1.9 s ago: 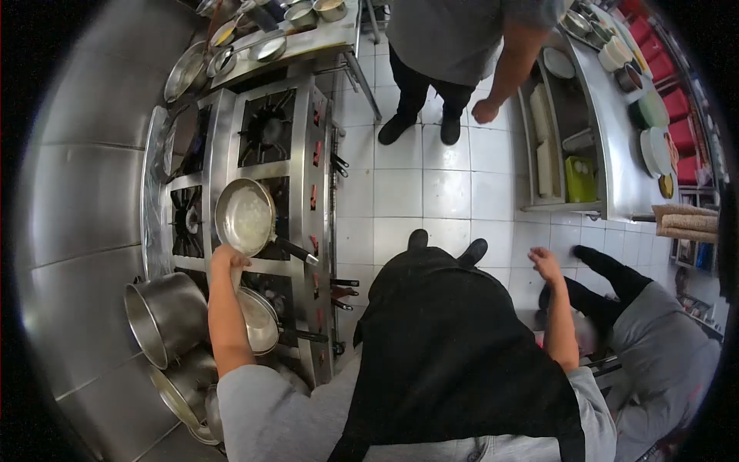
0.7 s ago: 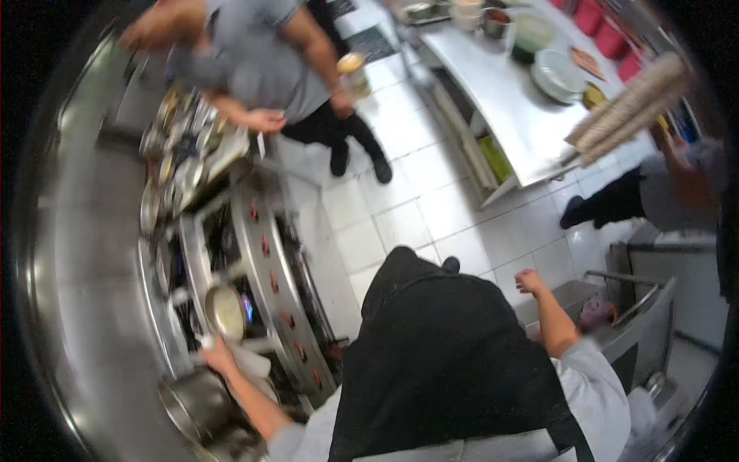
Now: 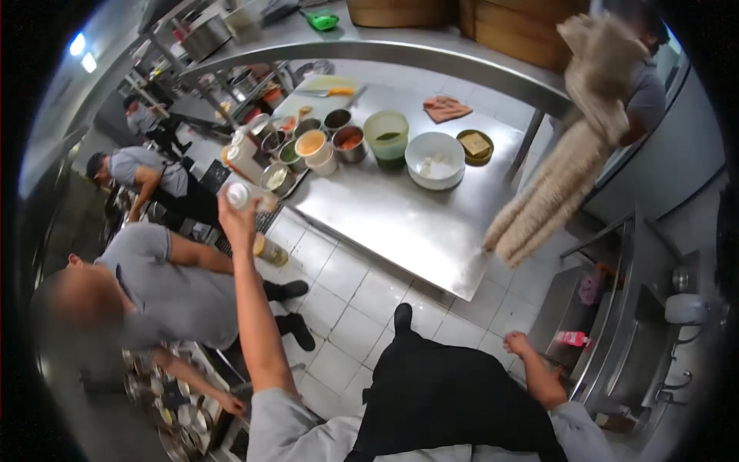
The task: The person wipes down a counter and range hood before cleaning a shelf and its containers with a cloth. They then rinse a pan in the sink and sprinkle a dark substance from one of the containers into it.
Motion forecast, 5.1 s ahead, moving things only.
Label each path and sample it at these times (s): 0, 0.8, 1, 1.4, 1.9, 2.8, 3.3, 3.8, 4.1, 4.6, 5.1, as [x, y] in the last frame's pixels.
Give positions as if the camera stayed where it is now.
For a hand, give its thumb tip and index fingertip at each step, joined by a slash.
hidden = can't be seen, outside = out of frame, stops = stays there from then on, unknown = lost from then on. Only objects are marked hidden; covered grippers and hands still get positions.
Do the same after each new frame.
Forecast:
yellow container lid: hidden hidden hidden hidden hidden hidden [590, 458] outside outside outside outside
left hand: [259, 199]/[234, 188] [247, 107]/[229, 101] [297, 116]/[288, 96] [702, 314]/[714, 281] unknown
right hand: [504, 338]/[502, 341] [485, 382]/[484, 383] [485, 376]/[485, 379] [517, 387]/[516, 386] [546, 399]/[545, 393] unknown

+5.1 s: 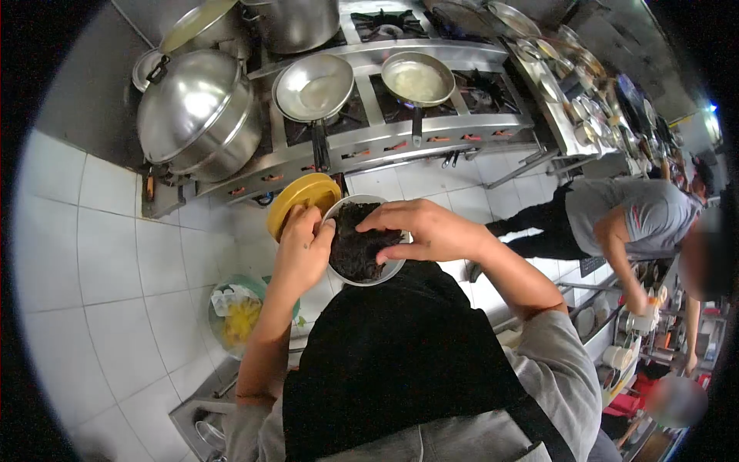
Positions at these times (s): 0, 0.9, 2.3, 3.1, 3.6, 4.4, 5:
clear plastic container of dark seaweed: [360, 240] [381, 140] [381, 169] [307, 343] [305, 408] outside hidden
yellow container lid: [303, 202] [323, 133] [326, 163] [234, 389] [301, 447] outside hidden
piece of dark dried seaweed: hidden [387, 143] [421, 74] [418, 81] stops
left hand: [330, 223]/[318, 228] [355, 137]/[346, 144] [349, 169]/[342, 178] [262, 395]/[259, 398] [338, 443]/[274, 450] outside unknown
right hand: [387, 262]/[365, 229] [396, 146]/[384, 119] [435, 65]/[436, 68] [293, 272]/[285, 306] [284, 378]/[293, 396] outside outside

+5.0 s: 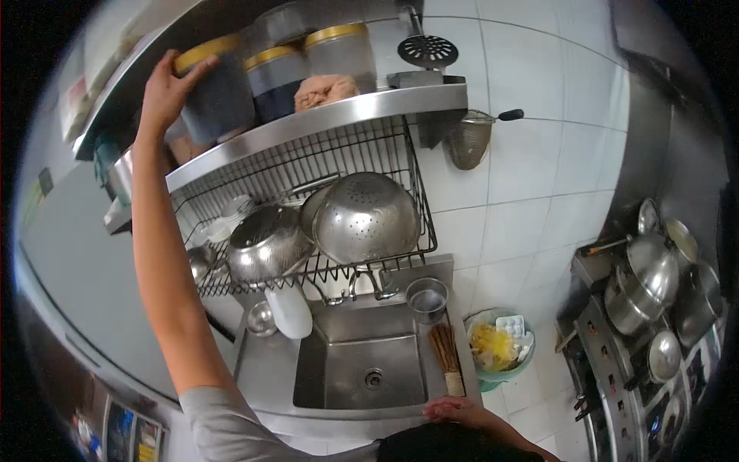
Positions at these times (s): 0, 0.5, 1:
clear plastic container of dark seaweed: [219, 102] [248, 96] hidden
yellow container lid: [207, 52] [228, 55] hidden
left hand: [208, 60]/[182, 57] [209, 70]/[201, 53] unknown
right hand: [437, 409]/[428, 409] [419, 414]/[415, 415] unknown

